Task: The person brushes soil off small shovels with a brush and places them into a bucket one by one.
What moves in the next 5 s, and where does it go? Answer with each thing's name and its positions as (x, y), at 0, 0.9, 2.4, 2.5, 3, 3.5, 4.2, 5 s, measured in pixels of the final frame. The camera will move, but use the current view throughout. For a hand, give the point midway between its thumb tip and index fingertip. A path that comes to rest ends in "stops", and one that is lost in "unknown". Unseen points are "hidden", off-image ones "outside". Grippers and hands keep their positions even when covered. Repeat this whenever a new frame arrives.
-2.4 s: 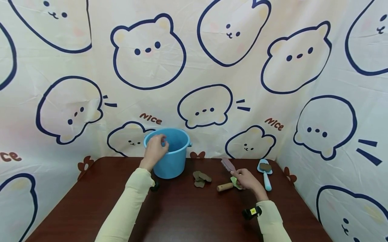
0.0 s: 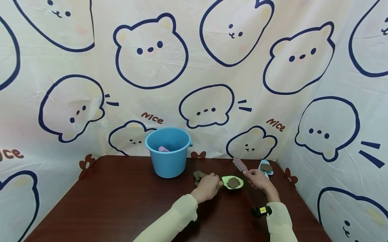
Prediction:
pink brush: (243, 169) (236, 168) (208, 168) (206, 168) (198, 175) (200, 175) (203, 173) (209, 171)
green shovel with wooden handle: (225, 182) (202, 175) (192, 173) (192, 172) (191, 174) (192, 175) (190, 174) (184, 172)
brown soil clump: (233, 182) (211, 175) (199, 172) (200, 172) (204, 171) (207, 174) (208, 173) (202, 173)
left hand: (214, 187) (192, 180) (183, 176) (183, 176) (183, 177) (183, 178) (181, 177) (174, 175)
right hand: (243, 176) (236, 176) (207, 177) (205, 178) (198, 184) (200, 185) (203, 183) (208, 181)

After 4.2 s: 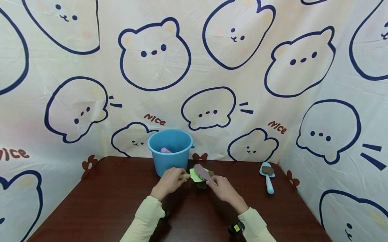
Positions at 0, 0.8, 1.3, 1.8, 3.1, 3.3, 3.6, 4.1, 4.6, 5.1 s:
pink brush: (205, 175) (210, 172) (213, 171) (207, 169) (204, 173) (206, 172) (209, 171) (213, 170) (216, 169) (217, 165)
green shovel with wooden handle: (192, 175) (186, 173) (184, 172) (187, 173) (189, 173) (189, 173) (189, 173) (188, 173) (187, 167) (190, 165)
left hand: (183, 178) (176, 176) (174, 175) (178, 175) stops
right hand: (205, 185) (210, 182) (213, 181) (205, 179) (202, 183) (205, 182) (208, 182) (212, 181) (216, 180) (215, 176)

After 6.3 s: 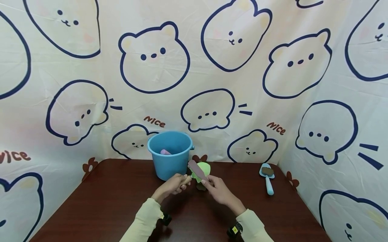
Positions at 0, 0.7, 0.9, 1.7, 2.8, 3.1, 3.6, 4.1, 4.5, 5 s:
pink brush: (199, 172) (201, 171) (204, 170) (210, 167) (213, 164) (205, 166) (198, 171) (201, 169) (205, 167) (209, 166)
right hand: (198, 183) (201, 183) (203, 182) (208, 180) (210, 176) (204, 179) (197, 184) (200, 182) (204, 179) (207, 178)

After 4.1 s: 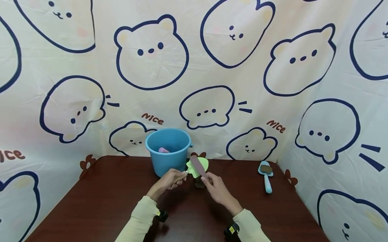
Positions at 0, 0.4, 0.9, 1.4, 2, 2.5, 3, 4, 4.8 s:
pink brush: (199, 168) (204, 165) (207, 164) (211, 164) (208, 163) (197, 170) (199, 170) (207, 166) (214, 165)
right hand: (198, 181) (202, 178) (205, 177) (209, 176) (205, 176) (196, 183) (198, 182) (205, 179) (212, 176)

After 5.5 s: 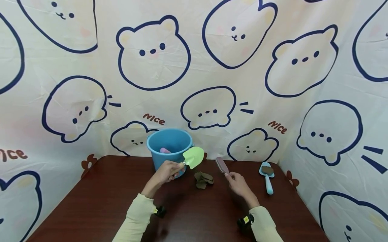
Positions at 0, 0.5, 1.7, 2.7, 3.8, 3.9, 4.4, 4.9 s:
pink brush: (224, 167) (224, 167) (224, 169) (225, 170) (233, 171) (236, 171) (253, 171) (267, 172)
green shovel with wooden handle: (187, 161) (178, 143) (171, 147) hidden (165, 152) stops
left hand: (178, 169) (170, 152) (163, 148) (168, 148) (196, 173) (200, 174) (223, 185) (253, 193)
right hand: (222, 176) (223, 175) (222, 177) (225, 179) (234, 180) (237, 180) (253, 180) (267, 182)

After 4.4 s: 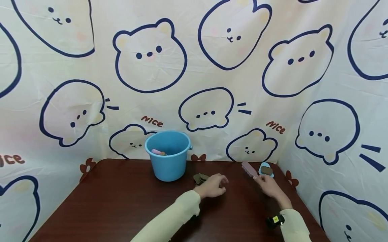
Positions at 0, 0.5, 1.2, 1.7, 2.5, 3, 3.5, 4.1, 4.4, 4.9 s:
pink brush: (252, 171) (266, 172) (272, 174) (275, 175) (276, 175) (277, 175) (274, 173) (264, 170) (255, 169) (239, 169)
light blue shovel: (266, 173) (266, 173) (266, 179) (266, 179) (264, 181) (263, 182) (255, 178) (240, 177) (230, 176) (215, 174)
brown soil clump: (266, 170) (266, 170) hidden hidden (270, 177) (270, 180) (263, 176) (249, 176) (239, 175) (224, 173)
left hand: (222, 186) (252, 194) (267, 201) (260, 195) (253, 190) (251, 190) (243, 185) (228, 178) (217, 177) (203, 177)
right hand: (252, 181) (266, 183) (273, 185) (275, 185) (277, 186) (279, 187) (274, 185) (265, 181) (257, 181) (240, 180)

